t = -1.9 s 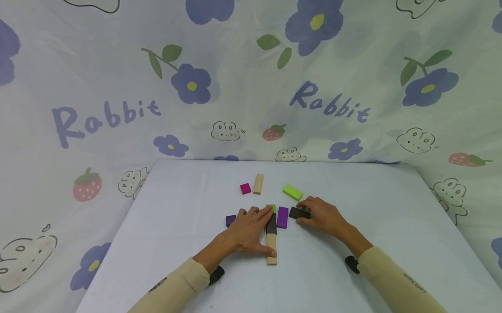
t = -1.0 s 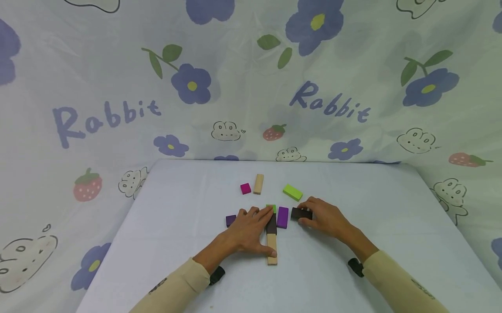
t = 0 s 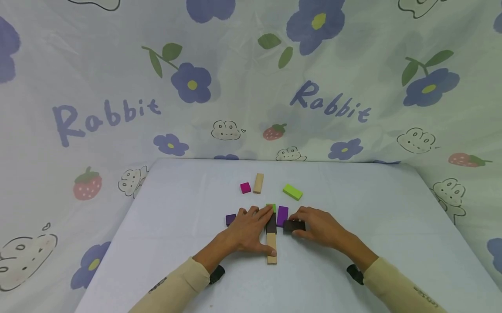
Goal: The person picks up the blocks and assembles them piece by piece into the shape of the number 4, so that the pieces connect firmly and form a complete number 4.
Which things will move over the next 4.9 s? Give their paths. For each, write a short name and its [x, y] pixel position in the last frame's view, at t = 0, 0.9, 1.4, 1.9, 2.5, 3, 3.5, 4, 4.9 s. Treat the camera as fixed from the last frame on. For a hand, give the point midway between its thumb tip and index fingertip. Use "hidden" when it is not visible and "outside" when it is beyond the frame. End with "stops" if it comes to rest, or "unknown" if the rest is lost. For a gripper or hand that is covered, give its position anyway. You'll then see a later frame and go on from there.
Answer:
dark brown rectangular block: [294, 226] [290, 230] [288, 218] [287, 213] [286, 210] stops
bright purple rectangular block: [282, 216] [282, 212] [280, 202] [278, 198] [277, 195] stops
right hand: [284, 230] [280, 234] [278, 221] [277, 216] [277, 213] stops

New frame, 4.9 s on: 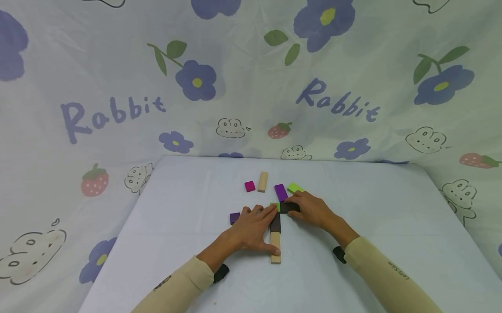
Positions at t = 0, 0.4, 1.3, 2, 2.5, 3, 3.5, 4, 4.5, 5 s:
lime green rectangular block: [296, 189] [296, 189] [296, 189] [296, 189] [296, 189] [296, 190] [295, 191] [292, 188] [285, 188] [279, 187]
right hand: [280, 210] [280, 210] [281, 208] [290, 194] [291, 192] [287, 194] [287, 194] [283, 191] [276, 190] [270, 190]

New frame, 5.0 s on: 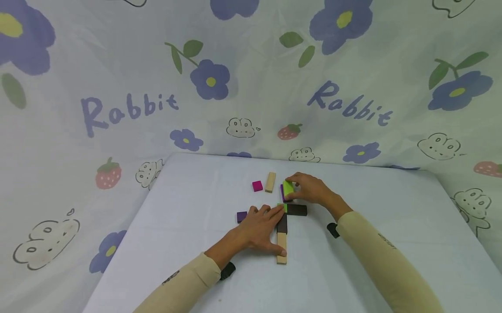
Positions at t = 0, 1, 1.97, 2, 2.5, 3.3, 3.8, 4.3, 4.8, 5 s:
bright purple rectangular block: [284, 194] [285, 193] [276, 194] [276, 194] [272, 194] stops

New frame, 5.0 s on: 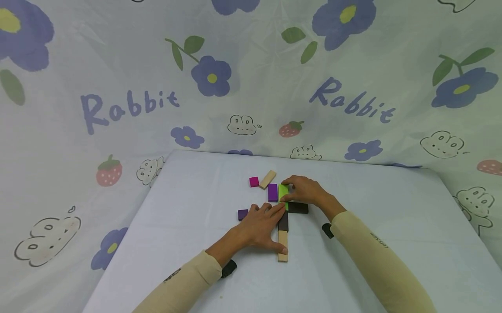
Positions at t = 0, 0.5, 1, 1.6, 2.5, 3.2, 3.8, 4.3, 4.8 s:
right hand: [274, 193] [274, 193] [274, 193] [276, 191] [276, 216] unknown

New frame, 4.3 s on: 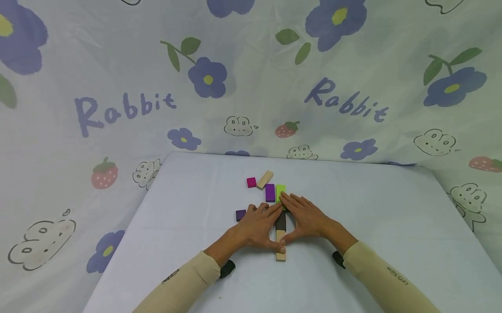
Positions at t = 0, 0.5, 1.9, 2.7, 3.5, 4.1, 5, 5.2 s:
left hand: [277, 228] [277, 229] [278, 229] [278, 230] [278, 230] [278, 229] [266, 228] [259, 224]

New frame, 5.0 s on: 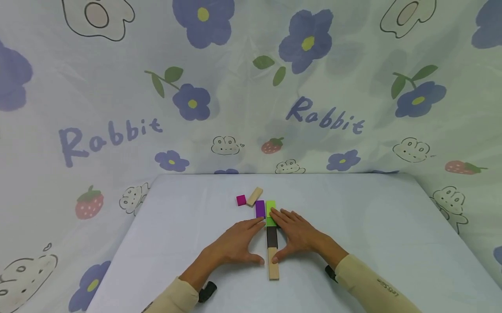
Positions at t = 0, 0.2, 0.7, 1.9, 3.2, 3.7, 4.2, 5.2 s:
left hand: [257, 243] [249, 241] [236, 240] [231, 238] [251, 211] [246, 201] [247, 198] [248, 193]

